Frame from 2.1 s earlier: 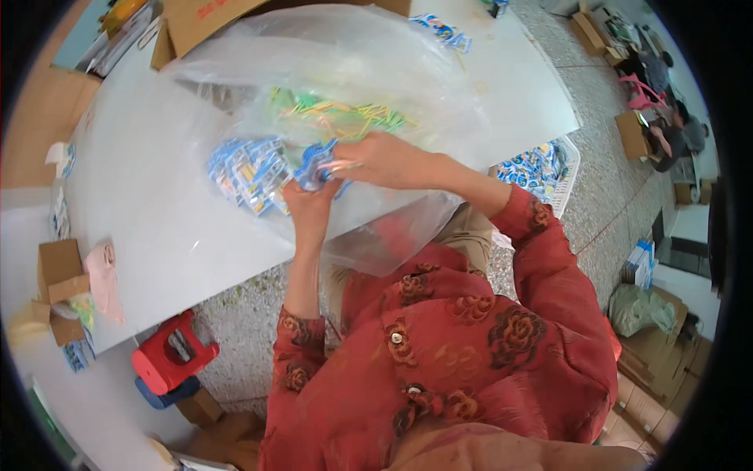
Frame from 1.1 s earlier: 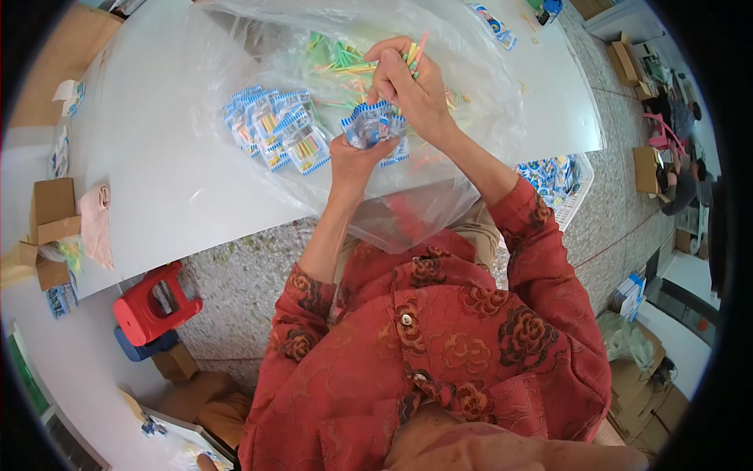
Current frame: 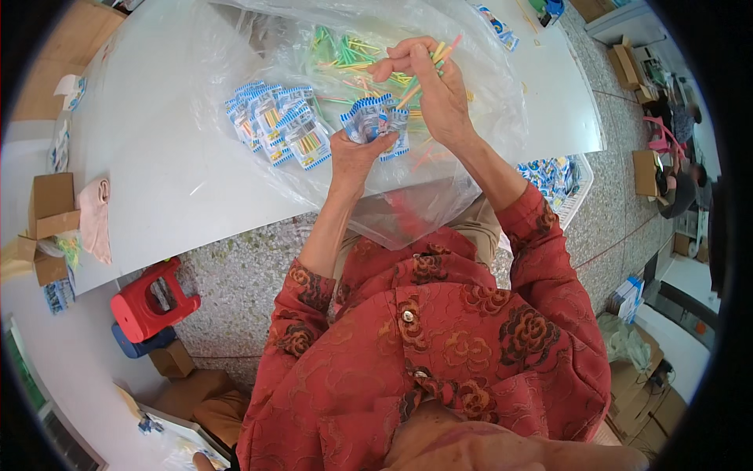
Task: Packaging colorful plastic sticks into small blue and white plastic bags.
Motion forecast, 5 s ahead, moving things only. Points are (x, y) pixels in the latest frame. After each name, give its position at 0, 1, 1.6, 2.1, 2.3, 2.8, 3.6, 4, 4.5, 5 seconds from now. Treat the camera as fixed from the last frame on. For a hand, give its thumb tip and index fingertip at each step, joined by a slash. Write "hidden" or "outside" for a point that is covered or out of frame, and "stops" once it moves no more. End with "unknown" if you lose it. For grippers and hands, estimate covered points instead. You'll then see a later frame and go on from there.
stack of small blue and white bags: (374, 122) (374, 118) (368, 117) (366, 123) (351, 127) (352, 129) (364, 126) (361, 125) (346, 138) (285, 177)
small blue and white bag: hidden hidden hidden hidden hidden hidden hidden (383, 115) (403, 97) (307, 136)
bunch of colorful plastic sticks: (432, 64) (417, 61) (411, 86) (386, 102) (371, 108) (370, 111) hidden hidden hidden hidden
left hand: (395, 136)/(385, 122) (392, 131)/(385, 122) (387, 130)/(376, 115) (385, 133)/(377, 117) (369, 141)/(358, 121) (369, 144)/(358, 123) (382, 137)/(376, 121) (382, 136)/(374, 113) (360, 144)/(350, 127) (294, 177)/(282, 164)
right hand: (418, 48)/(391, 56) (398, 54)/(378, 68) (387, 72)/(363, 80) (391, 73)/(375, 73) (420, 91)/(409, 81) (429, 83)/(422, 73) (396, 99)/(391, 94) (411, 89)/(398, 76) (415, 84)/(411, 74) (317, 123)/(314, 116)

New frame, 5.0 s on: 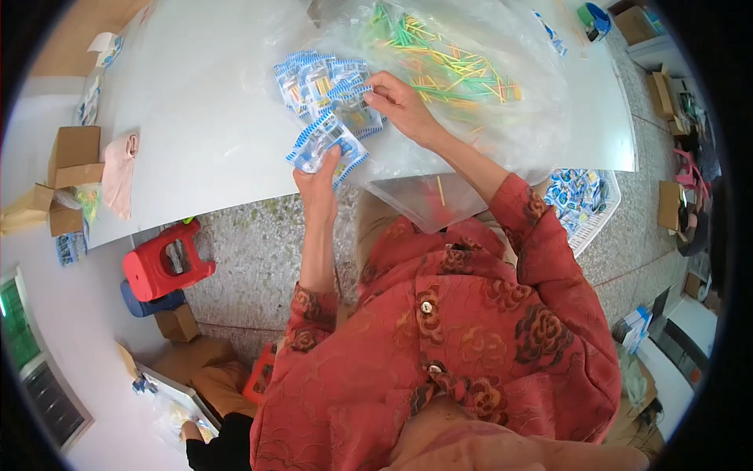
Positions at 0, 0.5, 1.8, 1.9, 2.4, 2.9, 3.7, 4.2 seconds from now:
stack of small blue and white bags: (327, 147) (368, 126) (394, 135) (396, 139) (413, 146) (408, 140) (392, 132) (383, 130)
left hand: (337, 148)/(326, 135) (384, 138)/(372, 120) (402, 141)/(396, 127) (405, 142)/(399, 130) (420, 157)/(416, 143) (416, 151)/(412, 138) (398, 142)/(391, 128) (386, 144)/(375, 127)
right hand: (366, 99)/(363, 92) (386, 120)/(390, 107) (426, 131)/(423, 116) (427, 136)/(423, 122) (432, 144)/(438, 137) (466, 93)/(461, 80) (440, 58)/(430, 48) (407, 61)/(401, 49)

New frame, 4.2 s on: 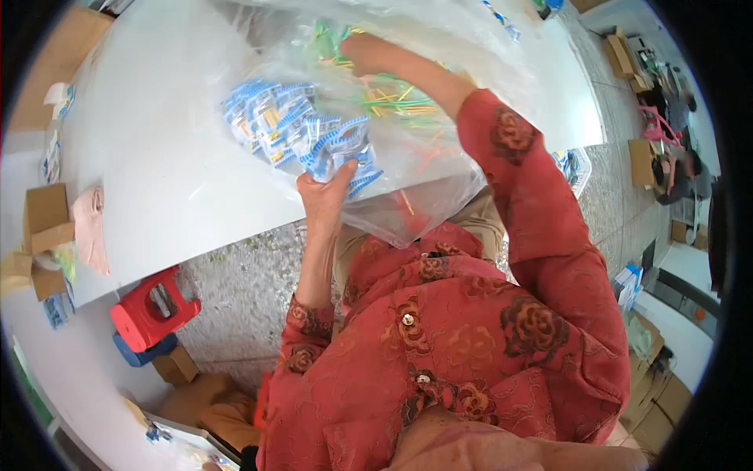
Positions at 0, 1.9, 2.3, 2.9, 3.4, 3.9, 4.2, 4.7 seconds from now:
stack of small blue and white bags: (342, 153) (371, 132) (370, 134) (372, 135) (373, 135) (368, 135) (347, 141) (318, 146)
small blue and white bag: hidden hidden hidden hidden hidden (396, 127) (376, 130) (344, 132)
bunch of colorful plastic sticks: hidden (422, 86) (424, 82) (428, 92) (427, 107) (398, 132) hidden hidden
left hand: (347, 167)/(334, 151) (382, 143)/(377, 131) (379, 146)/(374, 137) (384, 145)/(378, 133) (386, 147)/(376, 129) (390, 144)/(383, 127) (370, 149)/(359, 132) (342, 154)/(329, 136)
right hand: (358, 74)/(350, 62) (423, 81)/(415, 84) (428, 76)/(419, 75) (416, 99)/(416, 92) (413, 116)/(410, 110) (407, 106)/(393, 88) (400, 47)/(390, 32) (349, 58)/(331, 53)

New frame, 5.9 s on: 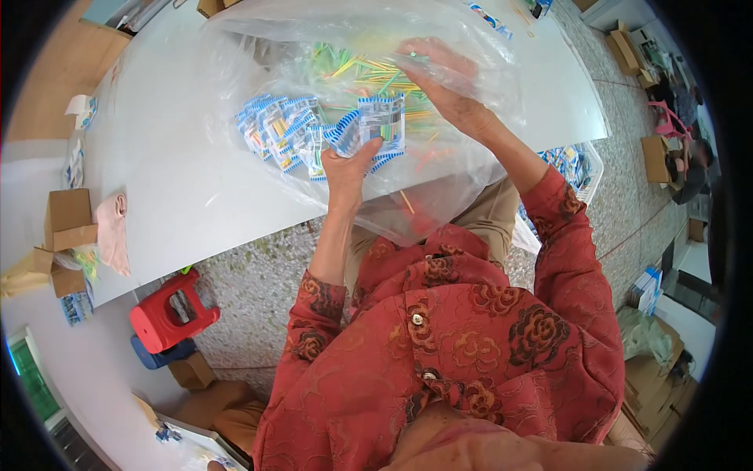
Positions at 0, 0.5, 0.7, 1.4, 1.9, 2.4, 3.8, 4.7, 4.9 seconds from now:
stack of small blue and white bags: (353, 134) (350, 133) (349, 133) (351, 130) (350, 128) (309, 155) (339, 159) stops
small blue and white bag: (381, 122) (378, 125) (379, 124) (380, 122) (378, 118) (383, 116) hidden (318, 160) (318, 160)
bunch of green plastic sticks: (418, 60) (409, 90) (410, 91) (393, 80) hidden hidden hidden hidden hidden
left hand: (378, 143)/(365, 126) (374, 140)/(362, 123) (374, 138)/(362, 121) (375, 138)/(367, 121) (372, 133)/(360, 117) (312, 157)/(303, 145) (355, 164)/(346, 152) (359, 170)/(351, 161) (354, 170)/(346, 160)
right hand: (402, 77)/(396, 59) (396, 98)/(387, 84) (400, 98)/(391, 86) (386, 92)/(378, 80) (394, 102)/(385, 102) (388, 100)/(383, 101) (361, 148)/(357, 132) (386, 106)/(374, 92) (443, 14)/(443, 1)

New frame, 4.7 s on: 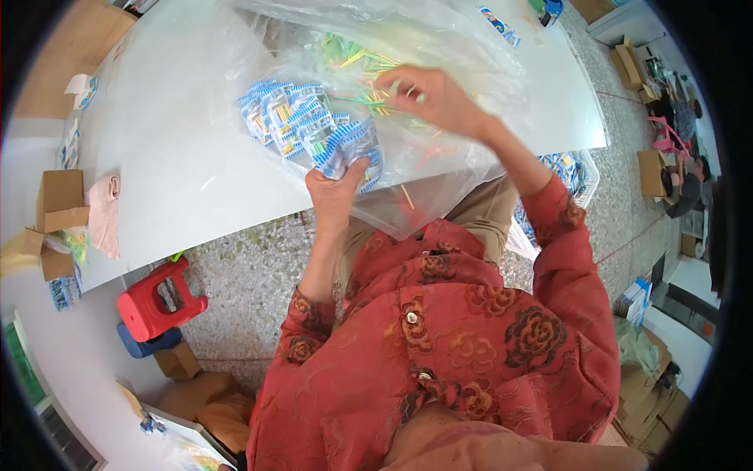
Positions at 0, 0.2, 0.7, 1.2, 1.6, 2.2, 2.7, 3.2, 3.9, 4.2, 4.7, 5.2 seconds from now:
stack of small blue and white bags: (349, 152) (348, 151) (344, 150) (345, 151) (347, 155) (358, 150) (370, 124) (372, 124) (385, 100) (384, 103) (365, 115) (332, 125)
bunch of yellow and green plastic sticks: hidden hidden hidden hidden hidden (417, 82) (432, 63) (416, 108) (412, 66) (411, 67) (378, 90) (342, 98)
left hand: (363, 161)/(355, 151) (358, 160)/(350, 151) (357, 159)/(344, 144) (359, 159)/(346, 144) (361, 165)/(342, 144) (372, 157)/(359, 140) (387, 135)/(378, 122) (390, 135)/(384, 127) (402, 114)/(395, 100) (398, 116)/(390, 100) (376, 127)/(368, 113) (349, 133)/(338, 118)
right hand: (395, 98)/(384, 84) (457, 14)/(458, 2) (411, 84)/(407, 59) (401, 78)/(397, 67) (393, 73)/(390, 65) (412, 83)/(411, 75) (425, 72)/(423, 70) (416, 103)/(410, 96) (407, 61)/(389, 59) (406, 64)/(383, 62) (409, 46)/(409, 46) (362, 33)/(366, 36)

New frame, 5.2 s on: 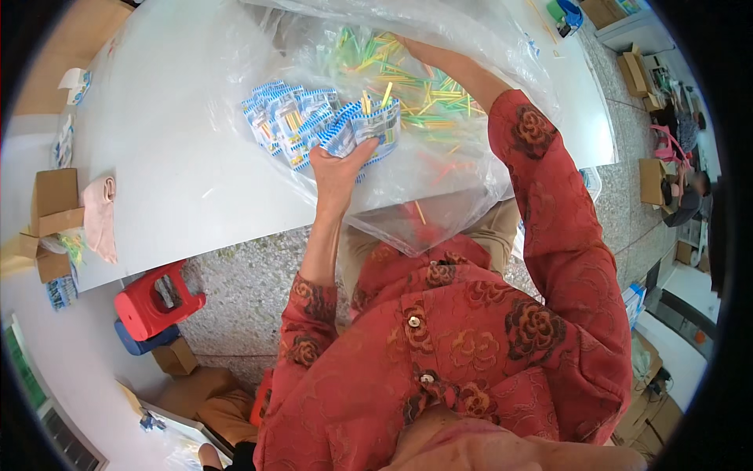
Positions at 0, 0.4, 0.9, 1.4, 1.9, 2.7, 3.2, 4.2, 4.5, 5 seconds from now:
stack of small blue and white bags: (361, 130) (386, 129) (411, 130) (412, 129) (409, 137) (401, 133) (399, 130) (401, 129) stops
bunch of yellow and green plastic sticks: (374, 101) (405, 102) (430, 105) hidden hidden hidden hidden hidden hidden hidden
bunch of colorful plastic sticks: hidden hidden (483, 70) (476, 106) (469, 107) (466, 89) (468, 85) (470, 87) (465, 102) (464, 89)
left hand: (379, 140)/(368, 122) (401, 142)/(393, 123) (420, 144)/(416, 128) (424, 142)/(417, 120) (423, 149)/(411, 125) (414, 147)/(410, 130) (412, 142)/(402, 136) (415, 143)/(408, 132) (418, 139)/(412, 123) (420, 140)/(412, 118)
right hand: (398, 29)/(401, 32) (428, 47)/(430, 39) (475, 80)/(462, 67) (459, 114)/(450, 96) (455, 113)/(451, 105) (456, 95)/(447, 93) (454, 91)/(450, 92) (459, 91)/(456, 85) (452, 107)/(452, 99) (443, 109)/(444, 104)

